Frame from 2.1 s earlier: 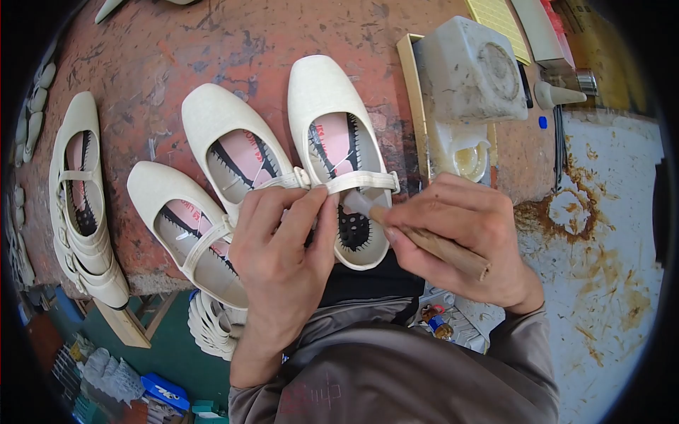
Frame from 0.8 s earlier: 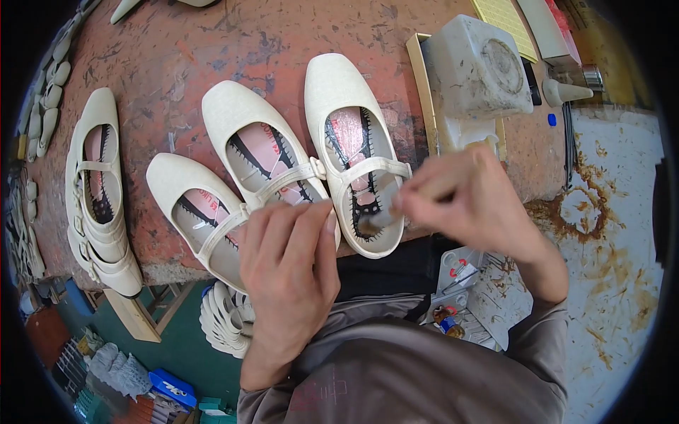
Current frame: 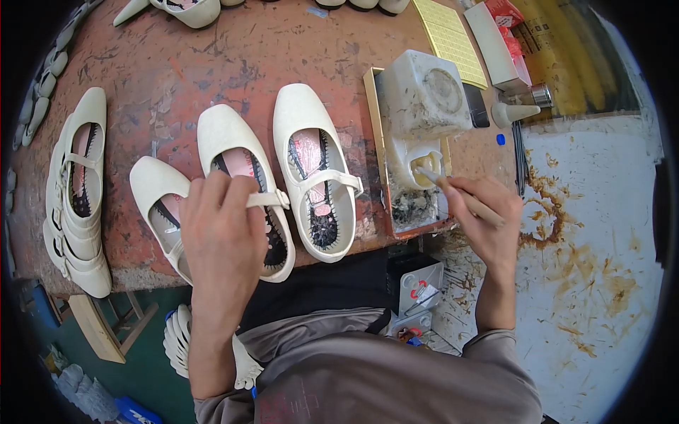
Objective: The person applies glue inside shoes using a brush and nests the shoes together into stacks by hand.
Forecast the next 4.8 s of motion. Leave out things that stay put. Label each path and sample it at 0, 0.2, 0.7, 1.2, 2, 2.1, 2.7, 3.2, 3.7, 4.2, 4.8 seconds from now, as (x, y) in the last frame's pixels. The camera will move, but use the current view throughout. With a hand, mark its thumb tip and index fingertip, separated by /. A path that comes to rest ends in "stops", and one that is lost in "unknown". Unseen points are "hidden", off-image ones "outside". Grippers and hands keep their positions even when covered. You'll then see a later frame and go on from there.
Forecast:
wooden-handled glue brush: (458, 194) (476, 214) (482, 214) (301, 237) (270, 197) (278, 204) (351, 273) (481, 205) (478, 200) (227, 278) (220, 253)
cream Mary Jane shoe: (244, 185) (250, 191) (255, 188) (248, 185) (252, 185) (254, 185) (260, 181) stops
cream Mary Jane shoe: (164, 210) (164, 210) (164, 210) (164, 210) (164, 210) (164, 210) (164, 210) (199, 213) (204, 209) (193, 209) (190, 208)
left hand: (248, 215)/(245, 179) (229, 206)/(209, 170) (237, 221)/(225, 202) (242, 223)/(236, 210) (246, 218)/(235, 207) (251, 217)/(242, 204) (191, 253)/(173, 229) (180, 226)/(168, 209) (194, 238)/(180, 216) (192, 244)/(184, 236) (196, 245)/(184, 233)
right hand: (460, 186)/(459, 182) (470, 204)/(473, 201) (474, 207)/(478, 202) (295, 239)/(277, 221) (282, 211)/(273, 191) (283, 217)/(278, 193) (348, 273)/(351, 258) (478, 202)/(478, 196) (472, 200)/(476, 194) (242, 286)/(220, 271) (236, 267)/(210, 256)

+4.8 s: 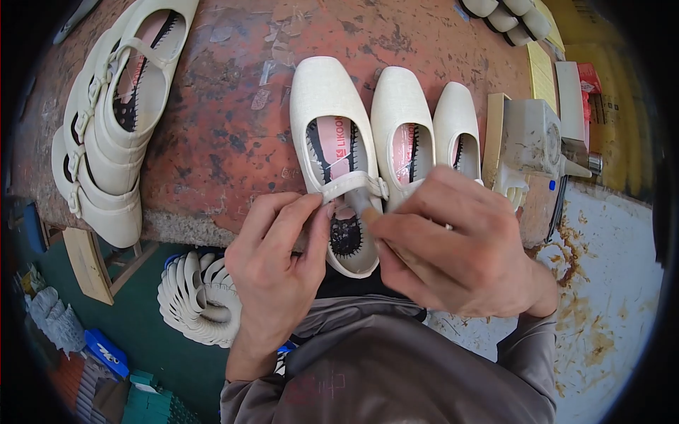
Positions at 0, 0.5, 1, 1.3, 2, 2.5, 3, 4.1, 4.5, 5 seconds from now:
wooden-handled glue brush: (390, 238) (374, 225) (404, 211) (388, 271) (578, 265) (579, 238) (554, 214) (488, 247) (555, 239) (553, 246)
cream Mary Jane shoe: (458, 143) (458, 143) (458, 143) (458, 143) (459, 174) outside outside outside outside hidden
cream Mary Jane shoe: (405, 148) (405, 148) (405, 148) (405, 148) (405, 163) outside outside outside outside hidden
cream Mary Jane shoe: (337, 167) (337, 166) (338, 174) (345, 173) (331, 168) outside stops
cream Mary Jane shoe: (149, 61) (149, 61) (149, 61) (149, 61) (149, 61) (149, 61) (150, 52) (480, 200) (449, 180) (451, 181)
cream Mary Jane shoe: (115, 148) (115, 148) (115, 148) (115, 148) (115, 148) (115, 148) (102, 62) (394, 155) (392, 151) (393, 139)
cream Mary Jane shoe: (106, 178) (106, 178) (106, 178) (106, 178) (106, 178) (106, 178) (81, 91) (320, 158) (327, 171) (337, 163)
left hand: (320, 212)/(316, 196) (328, 210)/(320, 195) (312, 226)/(302, 227) (396, 343)/(368, 359) (431, 263)/(439, 233) outside (117, 118)/(88, 117) (388, 227)/(345, 212) (420, 272)/(416, 241) (431, 209)/(431, 180)
right hand: (402, 257)/(385, 240) (374, 220)/(371, 191) (394, 223)/(393, 214) (382, 269)/(385, 246) (581, 271)/(585, 259) (584, 244)/(585, 233) (561, 227)/(563, 209) (461, 270)/(481, 263) (557, 232)/(556, 231) (550, 236)/(554, 239)

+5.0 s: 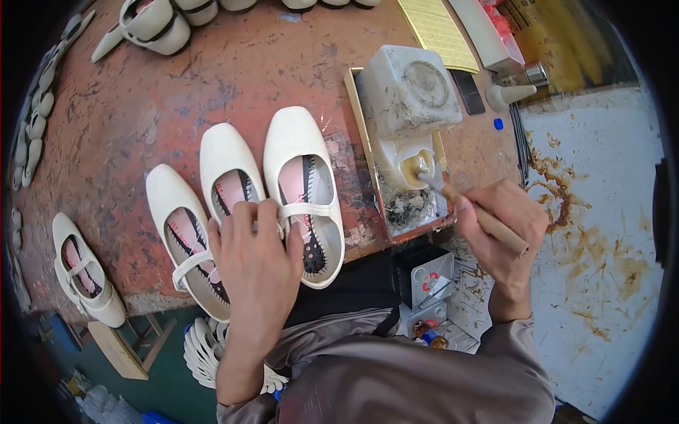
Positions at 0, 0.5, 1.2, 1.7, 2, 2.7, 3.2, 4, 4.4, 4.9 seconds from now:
wooden-handled glue brush: (469, 210) (459, 221) (345, 250) (338, 247) (312, 218) (359, 293) (474, 189) (475, 202) (280, 286) (269, 272)
cream Mary Jane shoe: (231, 191) (231, 191) (231, 191) (231, 191) (231, 191) (231, 191) (245, 213) (240, 214) (235, 214) (232, 214)
left hand: (292, 232)/(272, 209) (280, 231)/(275, 211) (273, 234)/(272, 217) (288, 228)/(281, 215) (286, 226)/(282, 214) (245, 235)/(241, 207) (233, 236)/(219, 215) (219, 246)/(207, 241) (220, 249)/(211, 239) (223, 249)/(214, 237)
right hand: (461, 199)/(464, 202) (457, 212)/(460, 211) (339, 259)/(328, 237) (346, 260)/(329, 243) (336, 234)/(320, 212) (359, 293)/(351, 269) (471, 186)/(472, 182) (471, 203)/(475, 201) (282, 289)/(266, 276) (281, 287)/(252, 276)

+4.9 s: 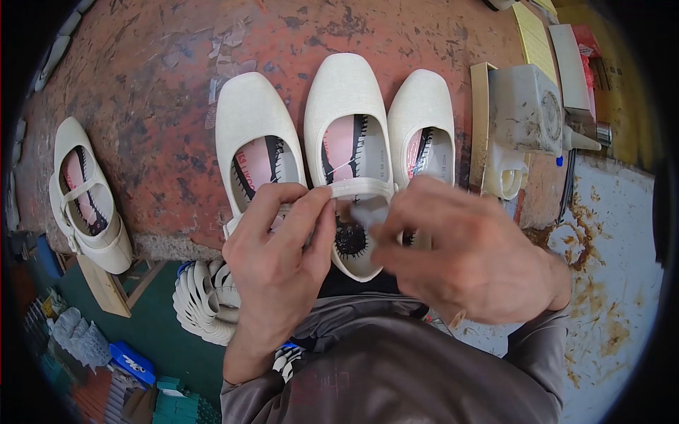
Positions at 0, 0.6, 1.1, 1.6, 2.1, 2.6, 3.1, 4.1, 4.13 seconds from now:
wooden-handled glue brush: (403, 254) (389, 273) (499, 292) (557, 233) (558, 243) (373, 314) (335, 292) (321, 294) (327, 304)
cream Mary Jane shoe: (349, 166) (350, 165) (367, 165) stops
cream Mary Jane shoe: (260, 161) (260, 161) (260, 161) (280, 187) (304, 183) (285, 190) (278, 188) (289, 185) (289, 185)
left hand: (322, 207)/(325, 191) (331, 208)/(328, 189) (265, 228)/(274, 193) (245, 218)/(229, 179) (269, 218)/(250, 203) (263, 232)/(251, 218) (272, 229)/(259, 214) (259, 229)/(251, 212) (259, 230)/(252, 213)
right hand: (408, 274)/(385, 256) (401, 289)/(389, 252) (496, 292)/(506, 278) (557, 230)/(560, 225) (552, 237)/(554, 237) (374, 313)/(364, 298) (350, 298)/(313, 287) (334, 305)/(314, 273) (339, 315)/(325, 286)

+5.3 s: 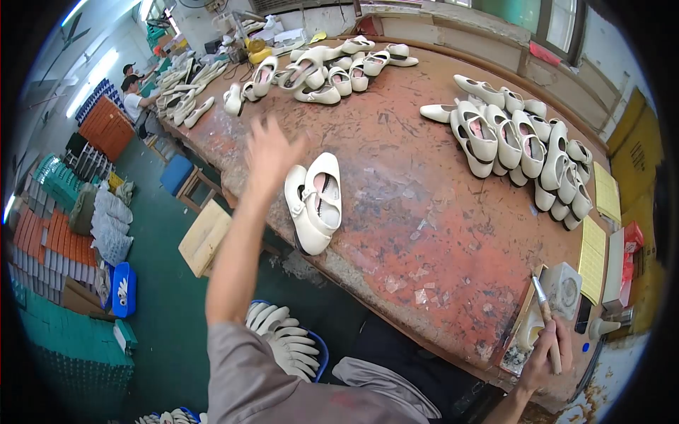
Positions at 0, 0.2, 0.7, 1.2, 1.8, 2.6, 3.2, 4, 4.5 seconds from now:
wooden-handled glue brush: (547, 318) (542, 322) (547, 335) (560, 362) (555, 353) (559, 359) (488, 346) (483, 334) (479, 350)
cream Mary Jane shoe: (323, 194) (327, 193) (412, 246) (464, 290) (479, 312) (479, 311) (479, 310) stops
cream Mary Jane shoe: (301, 214) (300, 193) (364, 209) (436, 252) (453, 271) stops
left hand: (308, 137)/(269, 112) (326, 220)/(302, 195) (383, 236)/(380, 228) (441, 298)/(445, 282) (472, 318)/(483, 309) (468, 319)/(470, 308) (462, 315)/(470, 308) (468, 317)/(475, 310) (452, 300)/(464, 291)
right hand: (552, 326)/(554, 318) (546, 328)/(548, 320) (550, 345)/(553, 337) (563, 358)/(564, 357) (556, 348)/(558, 348) (558, 362)/(558, 359) (480, 350)/(485, 339) (479, 345)/(489, 327) (475, 361)/(486, 342)

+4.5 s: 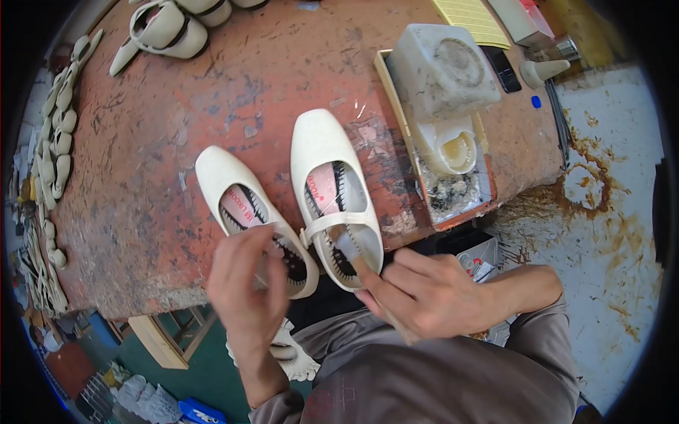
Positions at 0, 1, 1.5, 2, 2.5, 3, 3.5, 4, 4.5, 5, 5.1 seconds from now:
wooden-handled glue brush: (371, 281) (516, 205) (400, 290) (311, 299) (277, 235) (277, 254) (419, 256) (361, 220) (498, 124) (472, 177) (489, 168)
cream Mary Jane shoe: (336, 199) (336, 199) (336, 199) (336, 199) (336, 199) (336, 199) (336, 199) (336, 200) (303, 235) hidden hidden
cream Mary Jane shoe: (253, 220) (272, 217) (267, 220) (263, 218) (264, 215) (266, 213) (266, 205) (266, 205) (254, 228) (30, 285) (31, 291)
left hand: (269, 250)/(267, 227) (256, 240)/(238, 221) (256, 254)/(246, 247) (258, 251)/(248, 240) (260, 249)/(246, 236) (253, 249)/(241, 238) (291, 261)/(284, 238) (352, 267)/(342, 239) (353, 290)/(322, 285) (42, 267)/(30, 286) (56, 259)/(39, 269)
right hand: (382, 296)/(369, 267) (507, 198)/(507, 198) (417, 308)/(418, 294) (315, 301)/(295, 293) (291, 238)/(272, 228) (305, 273)/(274, 241) (424, 266)/(435, 246) (356, 226)/(358, 213) (534, 135)/(516, 118) (501, 185)/(489, 152) (509, 178)/(500, 147)

